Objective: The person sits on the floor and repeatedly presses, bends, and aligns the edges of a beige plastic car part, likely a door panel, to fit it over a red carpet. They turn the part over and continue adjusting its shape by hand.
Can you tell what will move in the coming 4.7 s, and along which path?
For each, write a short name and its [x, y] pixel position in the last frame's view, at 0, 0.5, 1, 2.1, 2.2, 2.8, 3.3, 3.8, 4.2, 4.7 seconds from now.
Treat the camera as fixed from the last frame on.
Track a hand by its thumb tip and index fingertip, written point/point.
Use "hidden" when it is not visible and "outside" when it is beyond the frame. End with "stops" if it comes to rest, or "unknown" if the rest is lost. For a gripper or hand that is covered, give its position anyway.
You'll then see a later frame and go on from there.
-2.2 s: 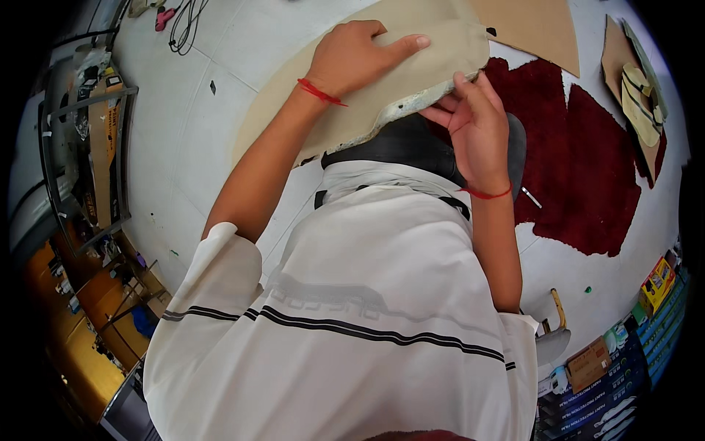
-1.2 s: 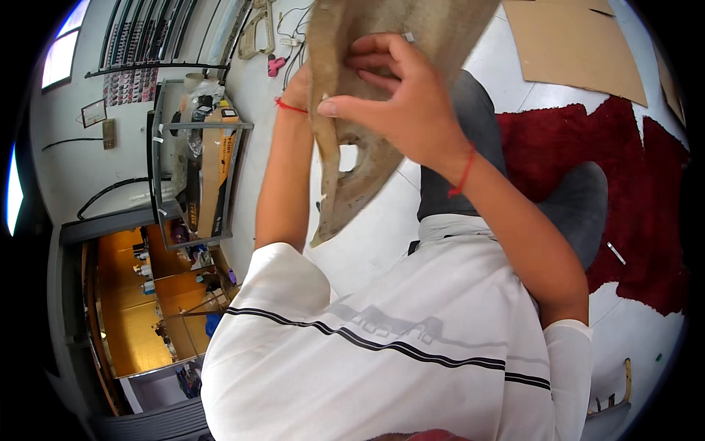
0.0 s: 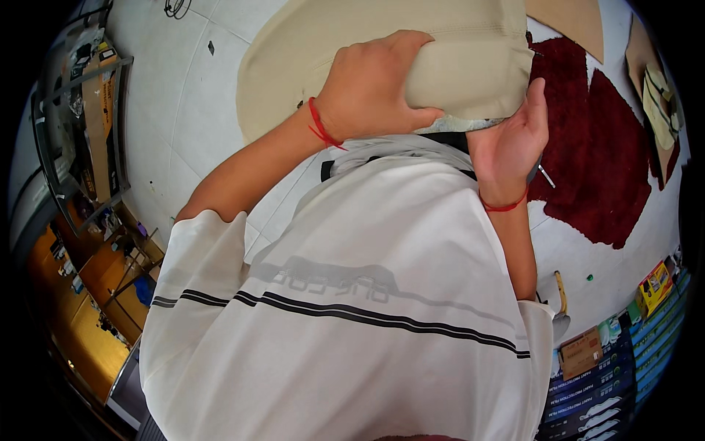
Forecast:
beige leather-covered car door panel: [380, 50] [407, 63] [392, 75] [386, 63] [383, 65] [375, 74] [359, 73] [379, 76] [394, 65] [414, 40]
left hand: [432, 106]/[429, 45] [468, 165]/[473, 100] [348, 153]/[348, 98] [502, 141]/[516, 111] [488, 143]/[500, 117] [497, 146]/[522, 133] [335, 157]/[329, 93] [376, 161]/[386, 125] [406, 148]/[424, 128] [488, 127]/[505, 99]
right hand: [541, 78]/[502, 43] [555, 123]/[524, 96] [574, 131]/[541, 96] [564, 102]/[523, 70] [557, 104]/[520, 77] [558, 110]/[521, 81] [549, 101]/[514, 83] [564, 112]/[529, 80] [567, 112]/[529, 76] [560, 102]/[507, 68]

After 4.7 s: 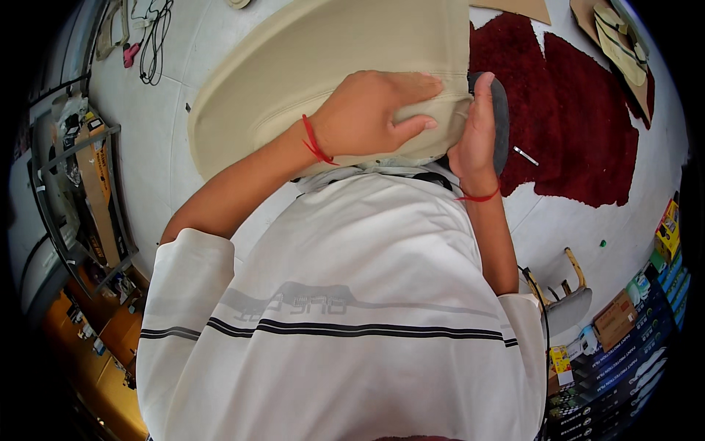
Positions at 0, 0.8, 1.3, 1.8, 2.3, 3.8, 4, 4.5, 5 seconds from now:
beige leather-covered car door panel: [336, 68] [323, 60] [210, 161] [226, 208] [240, 203] [276, 103] [278, 104] [284, 123] [290, 121]
left hand: [424, 125]/[434, 93] [378, 31]/outside [232, 77]/[287, 41] [301, 140]/[319, 143] [307, 182]/[324, 173] [401, 63]/[379, 54] [406, 59]/[384, 56] [406, 48]/[383, 51] [402, 35]/[382, 44]
right hand: [490, 74]/[432, 63] [392, 130]/[376, 78] [374, 109]/[378, 110] [380, 147]/[393, 103] [369, 197]/[370, 194] [398, 69]/[415, 92] [399, 58]/[402, 78] [396, 57]/[386, 71] [396, 71]/[385, 71]

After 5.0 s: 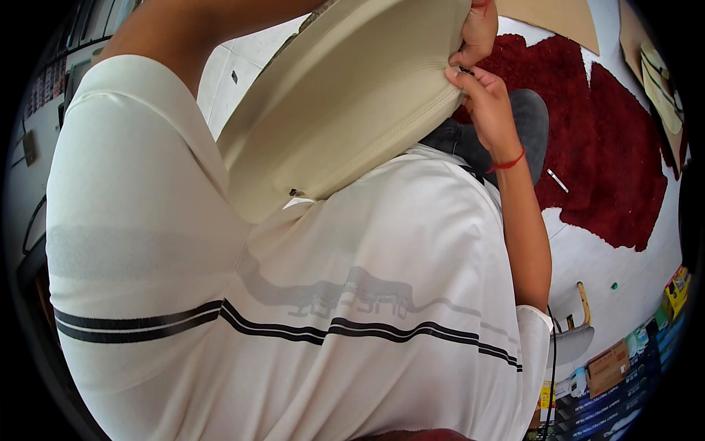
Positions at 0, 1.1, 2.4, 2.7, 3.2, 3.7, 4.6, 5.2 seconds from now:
beige leather-covered car door panel: [342, 99] [342, 100] [398, 55] [407, 40] [429, 27] [448, 47] [441, 50] [441, 57]
left hand: [462, 37]/[441, 42] outside/[449, 14] [430, 125]/[477, 106] [445, 131]/[470, 66] [422, 85]/[425, 74] [433, 120]/[436, 94] [428, 124]/[440, 103] [434, 128]/[435, 117]
right hand: [449, 72]/[438, 70] [456, 71]/[443, 70] [488, 104]/[470, 98] [490, 68]/[475, 68] [454, 95]/[445, 96] [450, 117]/[443, 109] [457, 122]/[448, 120] [455, 123]/[447, 120]

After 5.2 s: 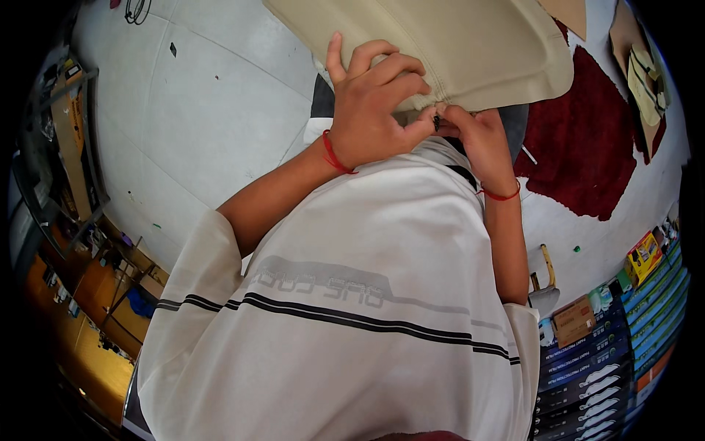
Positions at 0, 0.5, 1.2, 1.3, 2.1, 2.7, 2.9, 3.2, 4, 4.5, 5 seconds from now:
beige leather-covered car door panel: [435, 28] [439, 37] [431, 32] [429, 32] [430, 35] [428, 30] [423, 24] [427, 27] [426, 19] [410, 3] outside
left hand: [419, 110]/[423, 98] [410, 108]/[405, 114] [420, 110]/[430, 114] [421, 110]/[431, 115] [412, 122]/[423, 125] [404, 122]/[402, 114] [410, 100]/[412, 91] [408, 103]/[405, 105] [419, 108]/[429, 90] [417, 89]/[423, 51] [424, 79]/[415, 49]
right hand: [443, 105]/[433, 99] [432, 103]/[424, 110] [454, 89]/[453, 88] [453, 90]/[453, 89] [437, 110]/[433, 104] [422, 106]/[417, 108] [422, 103]/[415, 108] [427, 103]/[417, 108] [431, 93]/[430, 98] [457, 78]/[454, 80] [432, 80]/[426, 61]

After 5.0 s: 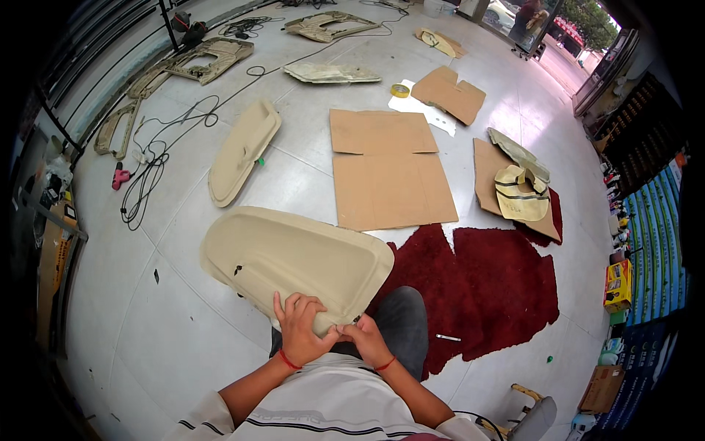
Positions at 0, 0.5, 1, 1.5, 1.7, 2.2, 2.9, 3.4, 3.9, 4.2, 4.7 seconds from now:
beige leather-covered car door panel: [300, 265] [297, 261] [300, 270] [292, 277] [280, 269] [279, 275] [286, 273] [285, 276] stops
left hand: [333, 328]/[323, 312] [332, 329]/[327, 309] [327, 326]/[320, 292] [320, 326]/[317, 291] [333, 306]/[328, 273] [340, 313]/[333, 292] [327, 297]/[325, 294] stops
right hand: [340, 326]/[335, 315] [339, 320]/[335, 310] [346, 309]/[343, 295] [338, 320]/[338, 307] [348, 296]/[349, 286] [348, 311]/[348, 307] [342, 301]/[343, 302] [345, 296]/[341, 297] [341, 295]/[337, 296] [344, 293]/[338, 295] [331, 302]/[330, 297]

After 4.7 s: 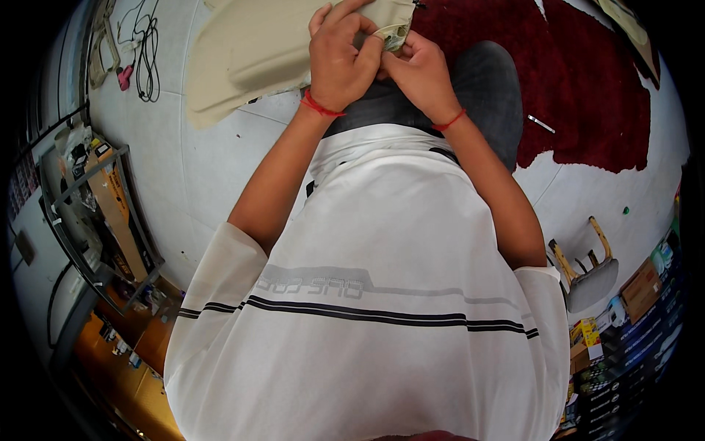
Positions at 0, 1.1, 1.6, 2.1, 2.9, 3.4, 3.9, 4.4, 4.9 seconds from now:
beige leather-covered car door panel: [297, 33] [301, 24] [305, 27] [302, 25] [295, 25] [296, 27] [283, 28] [282, 25] [292, 16]
left hand: [375, 34]/[372, 31] [367, 32]/[366, 27] [353, 23]/[353, 20] [339, 17]/[340, 14] [360, 35]/[365, 17] [366, 40]/[355, 3] [365, 52]/[362, 4] [366, 52]/[352, 7] [378, 46]/[349, 11]
right hand: [380, 49]/[379, 44] [383, 82]/[383, 80] [408, 42]/[406, 42] [376, 31]/[363, 33] [385, 21]/[376, 32] [382, 33]/[374, 32] [386, 39]/[381, 33] [394, 40]/[384, 33] [396, 34]/[394, 41]

